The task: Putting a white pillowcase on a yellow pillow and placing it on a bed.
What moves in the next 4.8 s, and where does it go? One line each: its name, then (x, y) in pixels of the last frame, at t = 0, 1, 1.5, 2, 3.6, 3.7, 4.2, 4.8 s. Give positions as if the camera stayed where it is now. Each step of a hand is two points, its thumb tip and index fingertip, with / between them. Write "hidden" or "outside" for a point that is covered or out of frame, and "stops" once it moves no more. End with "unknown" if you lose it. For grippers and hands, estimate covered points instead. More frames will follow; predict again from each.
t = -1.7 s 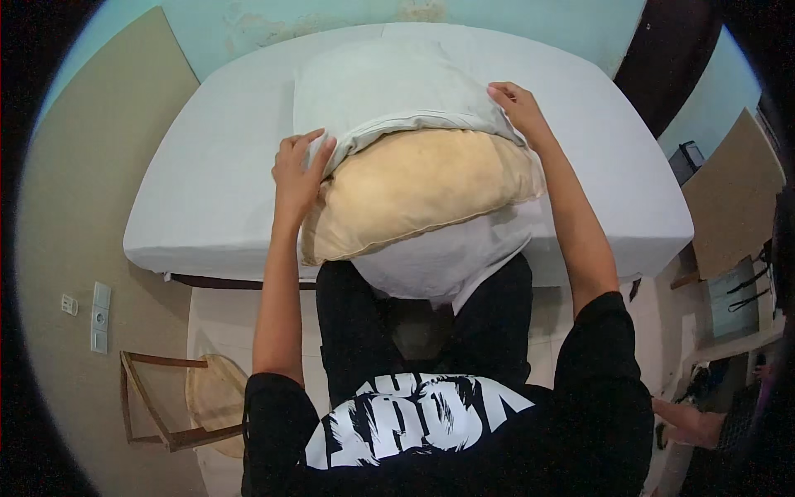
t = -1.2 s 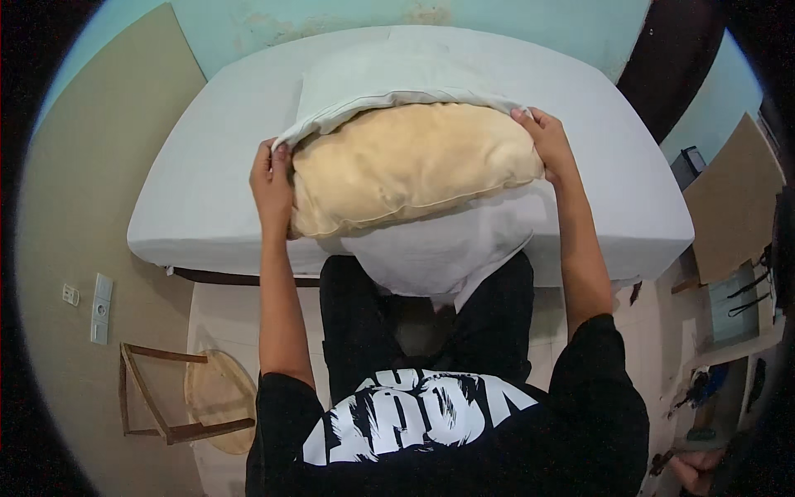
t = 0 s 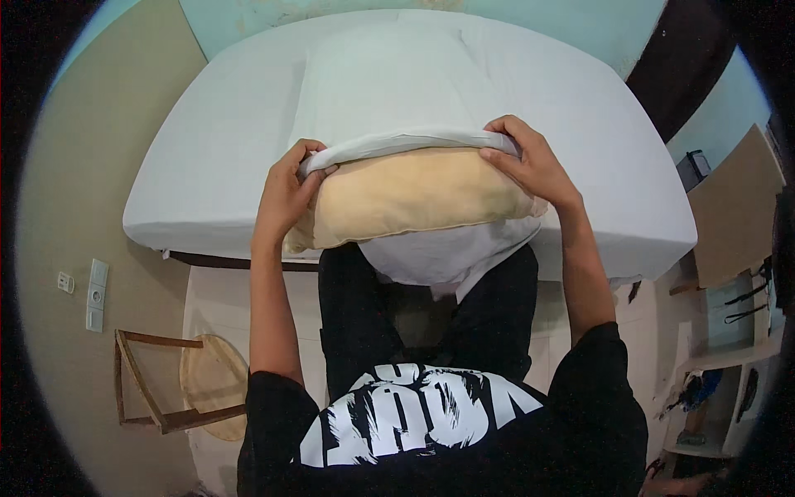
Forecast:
white pillowcase: (397, 89) (394, 102) (392, 108) (397, 116) stops
yellow pillow: (416, 189) (409, 205) (411, 212) (415, 220) stops
left hand: (324, 169)/(321, 155) (311, 198)/(302, 194) (302, 216)/(293, 209) (300, 225)/(291, 223) (287, 237)/(286, 221) (289, 238)/(289, 222) (289, 241)/(293, 229) (297, 223)/(280, 194)
right hand: (491, 149)/(492, 133) (491, 167)/(500, 159) (503, 179)/(517, 170) (522, 182)/(537, 179) (547, 199)/(540, 189) (547, 199)/(539, 188) (549, 202)/(543, 190) (536, 195)/(537, 170)

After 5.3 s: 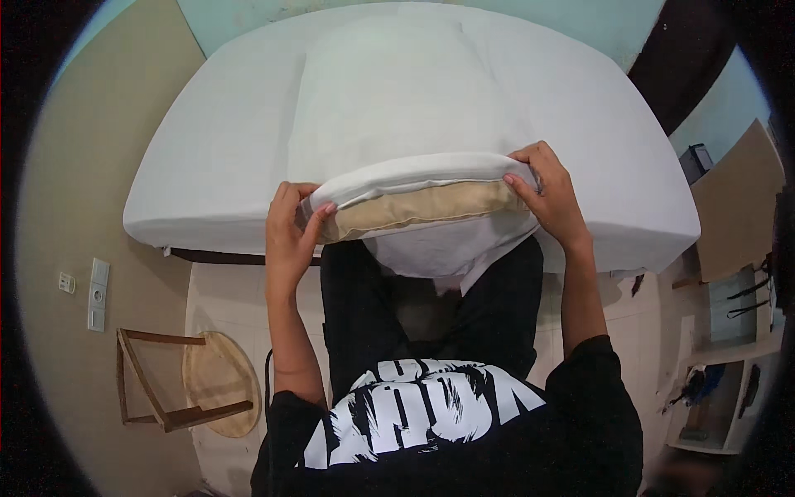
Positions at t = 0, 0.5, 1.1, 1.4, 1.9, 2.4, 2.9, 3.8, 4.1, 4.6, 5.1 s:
white pillowcase: (404, 97) (402, 97) (400, 104) (401, 109) (401, 111) (404, 111) (402, 113) (407, 114) (405, 114) (405, 117) (404, 123)
yellow pillow: (422, 204) (427, 205) (428, 216) (428, 224) (424, 223) (426, 219) (429, 223) (439, 220) (428, 224) hidden hidden
left hand: (334, 206)/(319, 194) (380, 197)/(362, 185) (392, 207)/(378, 195) (367, 225)/(376, 210) (355, 232)/(351, 216) (317, 237)/(305, 223) (299, 245)/(296, 228) (294, 245)/(290, 234) (289, 253)/(286, 235) (287, 251)/(277, 245) (285, 256)/(271, 251)
right hand: (508, 181)/(513, 156) (483, 183)/(498, 170) (477, 199)/(489, 187) (489, 216)/(496, 206) (505, 210)/(510, 197) (535, 200)/(543, 185) (538, 206)/(549, 196) (554, 198)/(557, 192) (558, 202)/(562, 192) (566, 204)/(566, 192) (554, 213)/(563, 209)

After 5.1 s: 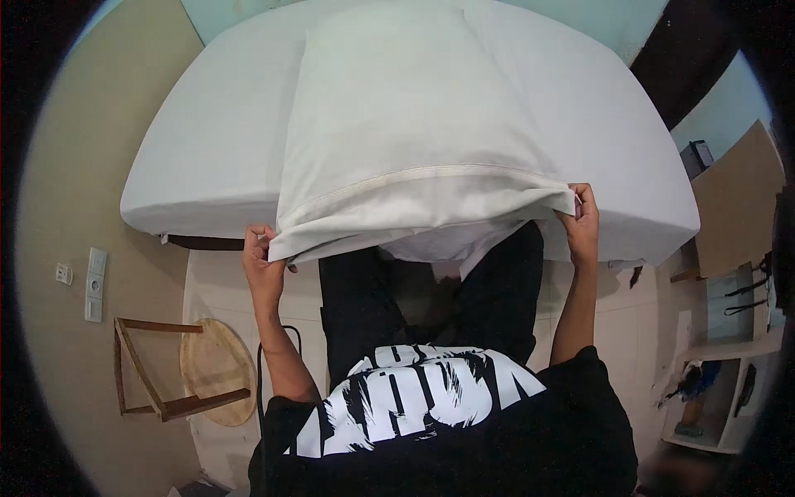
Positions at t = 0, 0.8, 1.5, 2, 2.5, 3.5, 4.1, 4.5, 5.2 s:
left hand: (286, 239)/(271, 234) (273, 283)/(270, 264) (279, 299)/(289, 259) (281, 274)/(286, 244) (312, 247)/(317, 242) (312, 230)/(286, 187) (296, 224)/(264, 186) (305, 155)/(289, 138) (305, 107)/(313, 134)
right hand: (557, 200)/(566, 196) (582, 230)/(589, 224) (567, 252)/(570, 240) (558, 251)/(562, 219) (551, 214)/(549, 205) (539, 201)/(552, 157) (552, 209)/(561, 164) (519, 115)/(518, 97) (522, 99)/(517, 110)

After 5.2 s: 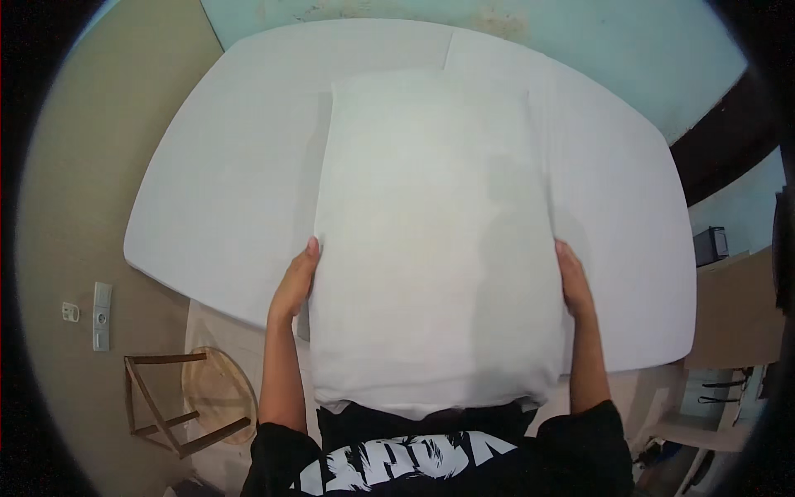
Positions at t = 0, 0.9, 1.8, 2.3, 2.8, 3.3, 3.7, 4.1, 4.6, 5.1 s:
white pillowcase: (435, 236) (443, 225) (515, 29) hidden (458, 116) (403, 166) (399, 171) (421, 177) (412, 136) (408, 154)
left hand: (316, 237)/(325, 245) (336, 372)/(335, 367) (157, 76)/(166, 69) unknown
right hand: (557, 245)/(547, 241) (545, 353)/(531, 355) (693, 80)/(675, 69) unknown

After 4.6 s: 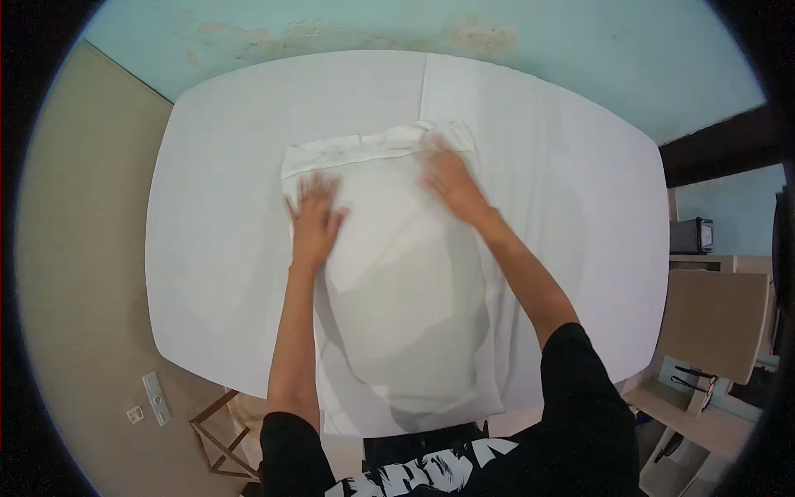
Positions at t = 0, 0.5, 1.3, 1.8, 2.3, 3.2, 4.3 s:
white pillowcase: (400, 263) (398, 273) (398, 298) (403, 306) (402, 296) (391, 273) hidden
left hand: (340, 206)/(325, 176) (311, 246)/(297, 234) (376, 444)/(375, 427) (339, 380)/(334, 365) (310, 346)/(312, 336) (266, 172)/(285, 182) unknown
right hand: (441, 166)/(439, 143) (461, 223)/(463, 197) (488, 428)/(482, 414) (498, 329)/(503, 316) (502, 278)/(503, 272) (467, 126)/(467, 142) unknown

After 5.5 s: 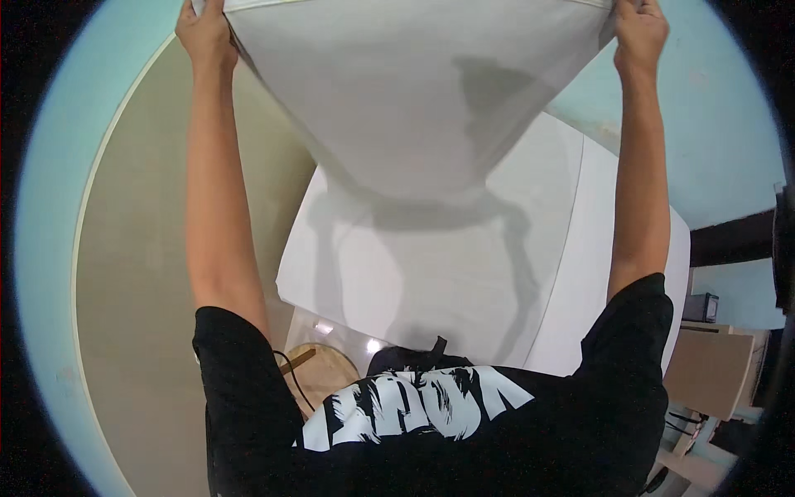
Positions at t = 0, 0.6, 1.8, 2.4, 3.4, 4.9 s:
white pillowcase: (412, 87) (402, 182) (408, 187) (404, 178) (408, 206) (408, 209)
left hand: outside (286, 215)/(292, 209) (330, 239)/(323, 242) (304, 209)/(306, 209) (315, 263)/(310, 270) (318, 273)/(315, 273)
right hand: outside (477, 271)/(465, 262) (455, 267)/(458, 272) (460, 231)/(462, 229) (448, 292)/(452, 291) (453, 314)/(458, 315)

